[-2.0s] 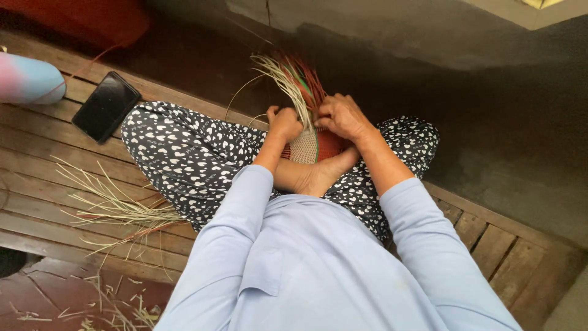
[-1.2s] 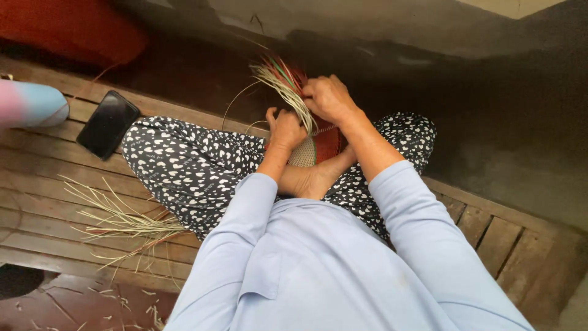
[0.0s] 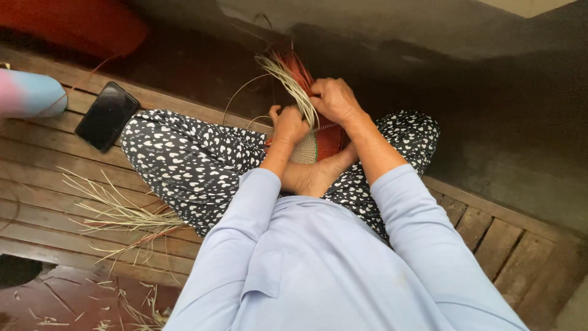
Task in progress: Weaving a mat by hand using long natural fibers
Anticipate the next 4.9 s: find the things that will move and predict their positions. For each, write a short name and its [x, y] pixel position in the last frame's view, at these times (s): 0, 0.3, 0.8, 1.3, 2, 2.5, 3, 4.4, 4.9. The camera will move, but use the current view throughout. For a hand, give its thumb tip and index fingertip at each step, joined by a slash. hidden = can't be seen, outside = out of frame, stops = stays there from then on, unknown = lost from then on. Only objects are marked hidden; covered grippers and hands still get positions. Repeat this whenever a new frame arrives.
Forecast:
left hand: [305, 121]/[301, 123] [305, 114]/[301, 119] [306, 112]/[302, 119] [312, 117]/[305, 120] [315, 111]/[309, 115] [316, 116]/[308, 120] [312, 107]/[303, 110] [310, 104]/[309, 108] [314, 110]/[307, 114]
right hand: [307, 101]/[313, 99] [316, 122]/[321, 119] [315, 113]/[318, 112] [309, 98]/[315, 94] [314, 98]/[319, 97] [313, 100]/[317, 99] [320, 118]/[320, 114] [321, 109]/[321, 107] [320, 98]/[323, 95]

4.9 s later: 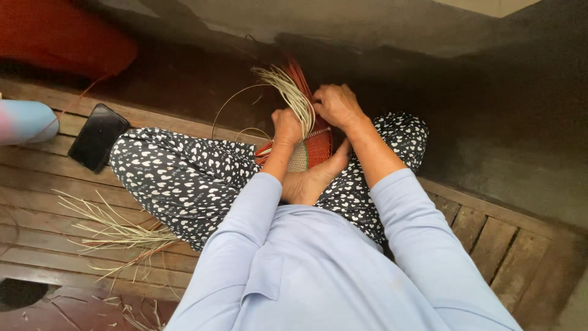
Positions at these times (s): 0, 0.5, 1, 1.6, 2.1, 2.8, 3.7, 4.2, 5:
red and cream woven mat with loose fibers: [304, 138] [303, 137] [305, 138] [304, 138] [303, 138] [303, 137] [293, 133] [299, 130] [292, 136]
left hand: [307, 117]/[301, 122] [303, 111]/[304, 113] [310, 116]/[304, 117] [312, 114]/[306, 117] [304, 112]/[304, 115] [305, 111]/[304, 113] [292, 88]/[292, 87] [304, 82]/[289, 70] [248, 54]/[247, 51]
right hand: [311, 105]/[314, 103] [310, 110]/[313, 108] [311, 105]/[312, 104] [319, 108]/[318, 108] [314, 107]/[312, 104] [314, 100]/[311, 91] [270, 132]/[293, 78] [305, 135]/[304, 126] [337, 178]/[334, 175]

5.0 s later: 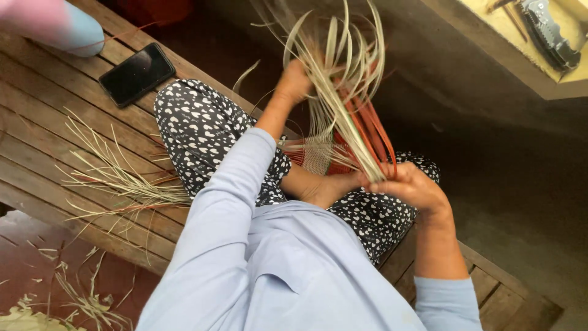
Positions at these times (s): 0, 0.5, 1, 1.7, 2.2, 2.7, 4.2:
left hand: [308, 57]/[305, 55] [324, 39]/[323, 18] outside [308, 136]/[299, 125] [301, 127]/[295, 123] [356, 152]/[357, 140] [345, 129]/[344, 125]
right hand: [364, 191]/[362, 187] [392, 205]/[378, 196] [389, 308]/[372, 293] [380, 147]/[377, 142] [346, 121]/[345, 119] [339, 114]/[339, 108] [342, 122]/[340, 127]

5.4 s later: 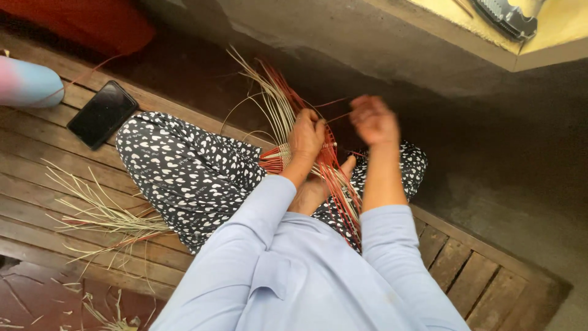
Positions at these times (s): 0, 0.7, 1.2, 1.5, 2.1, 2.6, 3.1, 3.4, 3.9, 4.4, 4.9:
left hand: [322, 120]/[315, 118] [318, 117]/[316, 118] [330, 127]/[321, 119] [326, 119]/[324, 125] [320, 120]/[312, 113] [305, 122]/[302, 122] [310, 109]/[303, 108] [318, 102]/[314, 111] [273, 133]/[274, 136] [276, 141]/[278, 142] [268, 138]/[272, 138]
right hand: [371, 96]/[359, 99] [328, 108]/[329, 117] [440, 82]/[431, 78] [287, 152]/[284, 152] [379, 90]/[369, 92] [290, 141]/[288, 145] [327, 104]/[324, 105] [428, 82]/[424, 78] [327, 106]/[325, 105] [333, 121]/[331, 120] [323, 115]/[322, 116]

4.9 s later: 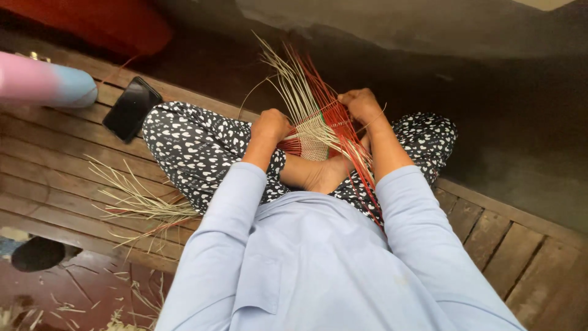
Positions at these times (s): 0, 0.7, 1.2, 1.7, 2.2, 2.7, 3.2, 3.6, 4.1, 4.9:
left hand: [283, 125]/[287, 124] [186, 184]/[186, 183] [146, 127]/[142, 131] [289, 107]/[294, 106] [297, 131]/[297, 124] [289, 123]/[287, 121] [292, 124]/[290, 120] [293, 123]/[287, 117] [301, 127]/[292, 121] [292, 122]/[287, 122]
right hand: [338, 96]/[338, 98] [341, 101]/[344, 106] [350, 115]/[350, 108] [270, 82]/[269, 78] [338, 117]/[331, 103] [300, 136]/[302, 132] [300, 128]/[302, 123] [298, 131]/[301, 127] [293, 114]/[300, 114] [304, 134]/[304, 131]

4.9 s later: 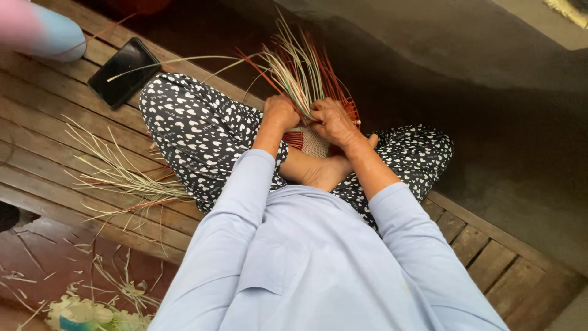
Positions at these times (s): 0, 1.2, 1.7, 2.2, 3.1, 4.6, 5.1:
left hand: [297, 111]/[291, 109] [301, 114]/[296, 108] [305, 120]/[298, 112] [303, 117]/[300, 110] [305, 117]/[302, 113] [302, 114]/[301, 117] [312, 118]/[307, 115]
right hand: [311, 125]/[312, 122] [311, 106]/[315, 105] [310, 106]/[314, 105] [315, 115]/[318, 112] [314, 103]/[314, 101] [317, 112]/[320, 106] [319, 104]/[320, 101]

